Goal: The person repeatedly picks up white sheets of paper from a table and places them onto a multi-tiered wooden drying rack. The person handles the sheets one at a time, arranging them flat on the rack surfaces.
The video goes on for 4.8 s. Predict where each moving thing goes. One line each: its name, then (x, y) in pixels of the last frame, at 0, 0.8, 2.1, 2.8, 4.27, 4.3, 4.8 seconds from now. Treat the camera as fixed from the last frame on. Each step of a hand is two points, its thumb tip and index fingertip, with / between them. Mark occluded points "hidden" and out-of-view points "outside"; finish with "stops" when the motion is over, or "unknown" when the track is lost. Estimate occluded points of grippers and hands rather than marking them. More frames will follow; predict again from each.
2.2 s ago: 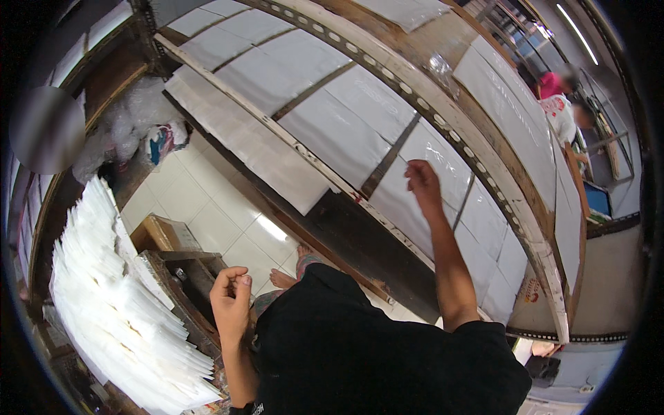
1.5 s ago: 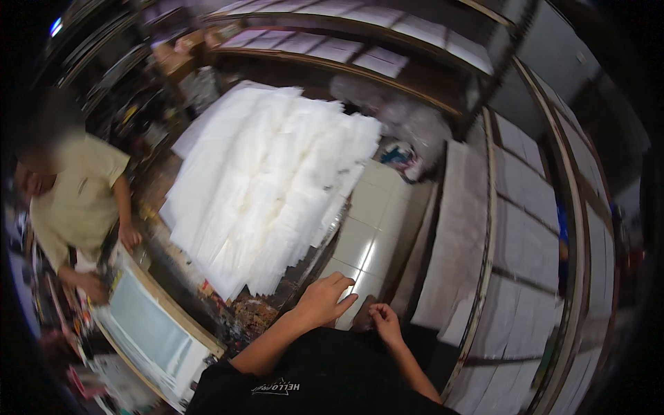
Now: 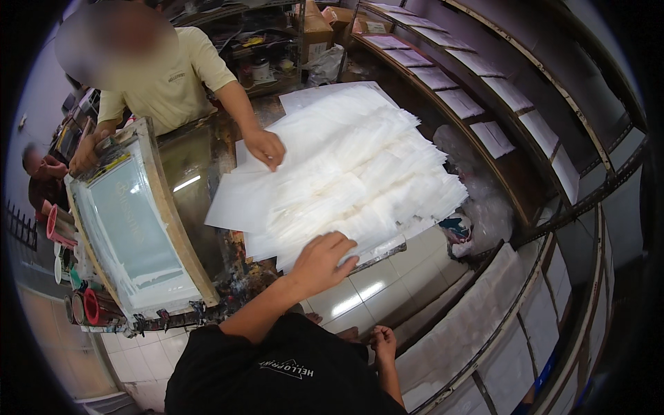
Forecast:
white printed sheet: (247, 202) (347, 199) outside outside (458, 413) stops
left hand: (353, 258)/(353, 244) (321, 223)/(332, 207) (349, 344)/(355, 338) (332, 326)/(336, 321) (342, 324)/(342, 316) (345, 322)/(344, 315) (371, 293)/(369, 288)
right hand: (377, 328)/(377, 328) (368, 322)/(369, 317) outside outside (365, 348)/(366, 348) (369, 345)/(369, 344) (393, 313)/(392, 313)

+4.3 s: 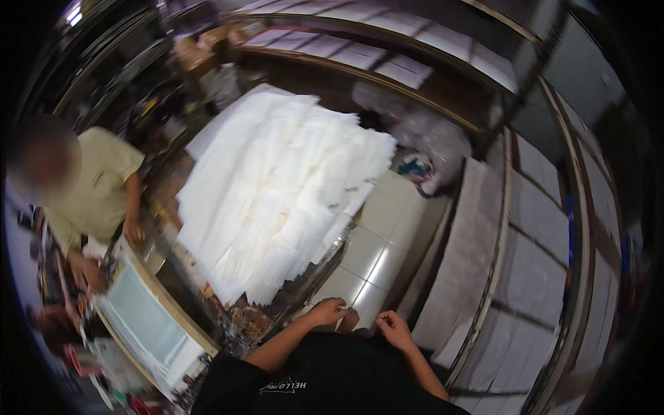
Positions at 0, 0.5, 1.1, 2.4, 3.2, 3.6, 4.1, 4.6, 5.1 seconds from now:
white printed sheet: hidden hidden hidden (250, 247) (415, 272) (515, 297) (530, 364) stops
left hand: (345, 313)/(343, 306) (345, 279)/(342, 274) (320, 272)/(317, 263) (259, 266)/(254, 256) (393, 283)/(401, 272) (377, 272)/(380, 261) (330, 312)/(329, 307) (314, 312)/(309, 313) (325, 313)/(321, 315)
right hand: (377, 322)/(378, 321) (382, 282)/(382, 282) (384, 279)/(384, 279) (367, 274)/(366, 273) (420, 276)/(416, 271) (533, 333)/(536, 333) (524, 392)/(525, 393) stops

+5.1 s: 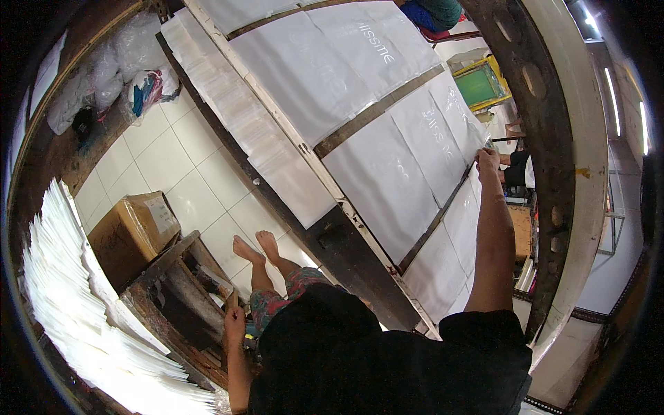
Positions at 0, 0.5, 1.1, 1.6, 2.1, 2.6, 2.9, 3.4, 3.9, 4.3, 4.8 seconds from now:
white printed sheet: hidden hidden hidden outside outside (132, 368) (124, 358) (140, 300) (399, 119) (429, 146) (431, 145)
left hand: (240, 308)/(242, 310) (241, 303)/(242, 304) (197, 321)/(190, 311) (183, 389)/(175, 383) (143, 397)/(137, 407) (143, 369)/(140, 375) (133, 386)/(121, 379) (215, 325)/(194, 309) (217, 304)/(203, 288) (221, 299)/(211, 285) (221, 301)/(211, 287)
right hand: (478, 151)/(479, 149) (479, 146)/(481, 144) (237, 136)/(231, 127) (172, 260)/(169, 254) (209, 255)/(206, 249) (207, 280)/(203, 270) (179, 311)/(174, 300) (182, 288)/(190, 287) (448, 158)/(446, 153) (452, 173)/(453, 172) (451, 175)/(456, 171)

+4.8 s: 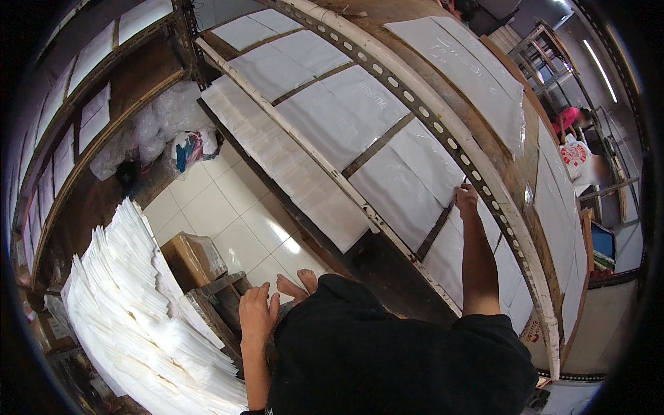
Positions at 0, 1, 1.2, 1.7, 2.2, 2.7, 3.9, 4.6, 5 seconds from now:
white printed sheet: hidden hidden hidden hidden outside (160, 385) (387, 185) (399, 198) (401, 198)
left hand: (276, 297)/(268, 285) (275, 299)/(266, 288) (267, 298)/(258, 288) (211, 335)/(200, 333) (172, 379)/(162, 386) (156, 363)/(162, 370) (266, 277)/(260, 263) (262, 284)/(256, 272) (260, 286)/(254, 273)
right hand: (456, 187)/(460, 183) (433, 166)/(436, 160) (359, 165)/(357, 159) (279, 269)/(279, 267) (261, 245)/(263, 245) (277, 263)/(279, 262) (436, 207)/(440, 203) (436, 221)/(441, 222) (436, 220)/(443, 223)

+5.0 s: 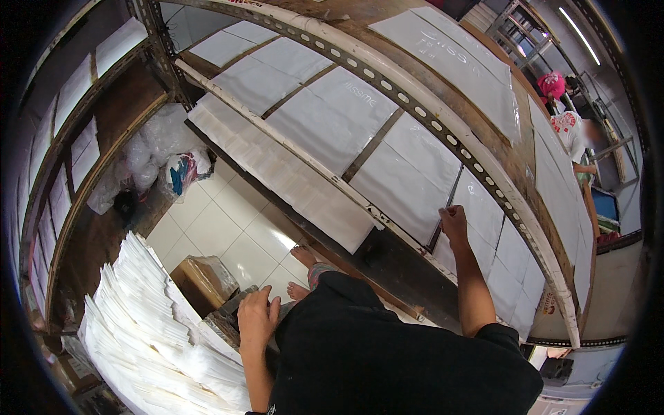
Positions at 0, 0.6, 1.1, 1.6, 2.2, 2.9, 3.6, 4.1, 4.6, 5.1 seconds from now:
white printed sheet: hidden hidden hidden outside outside (120, 337) (260, 117) (391, 86) (402, 88) (398, 89)
left hand: (277, 300)/(269, 289) (269, 304)/(260, 296) (236, 333)/(229, 332) (215, 361)/(210, 364) (155, 397)/(164, 406) (138, 346)/(130, 341) (240, 233)/(229, 220) (258, 280)/(254, 277) (263, 288)/(261, 288) (262, 288)/(259, 286)
right hand: (439, 209)/(446, 211) (370, 190)/(373, 188) (272, 288)/(270, 284) (216, 242)/(215, 241) (240, 245)/(240, 243) (157, 288)/(148, 279) (312, 97)/(315, 92) (418, 98)/(420, 99) (425, 101)/(427, 101) (423, 104)/(424, 106)

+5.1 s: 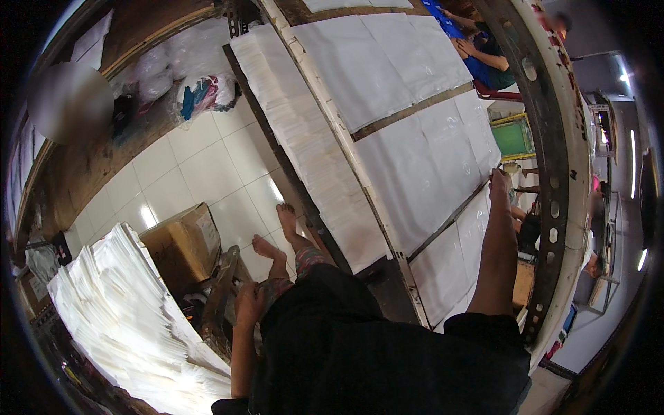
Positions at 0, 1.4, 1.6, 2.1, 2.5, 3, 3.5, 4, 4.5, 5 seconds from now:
white printed sheet: hidden outside outside (162, 405) (134, 381) (111, 368) (165, 264) (391, 120) (445, 140) (444, 142)
left hand: (260, 290)/(256, 285) (185, 395)/(178, 394) (170, 411)/outside (142, 380)/(141, 382) (135, 385)/(145, 386) (123, 381)/(122, 379) (241, 301)/(237, 298) (262, 302)/(257, 287) (241, 294)/(233, 280) (240, 296)/(232, 283)
right hand: (494, 168)/(493, 169) (198, 237)/(197, 233) (208, 234)/(207, 231) (225, 233)/(224, 228) (219, 256)/(217, 247) (185, 287)/(184, 278) (218, 268)/(222, 258) (445, 166)/(442, 158) (461, 185)/(462, 183) (461, 188)/(462, 188)

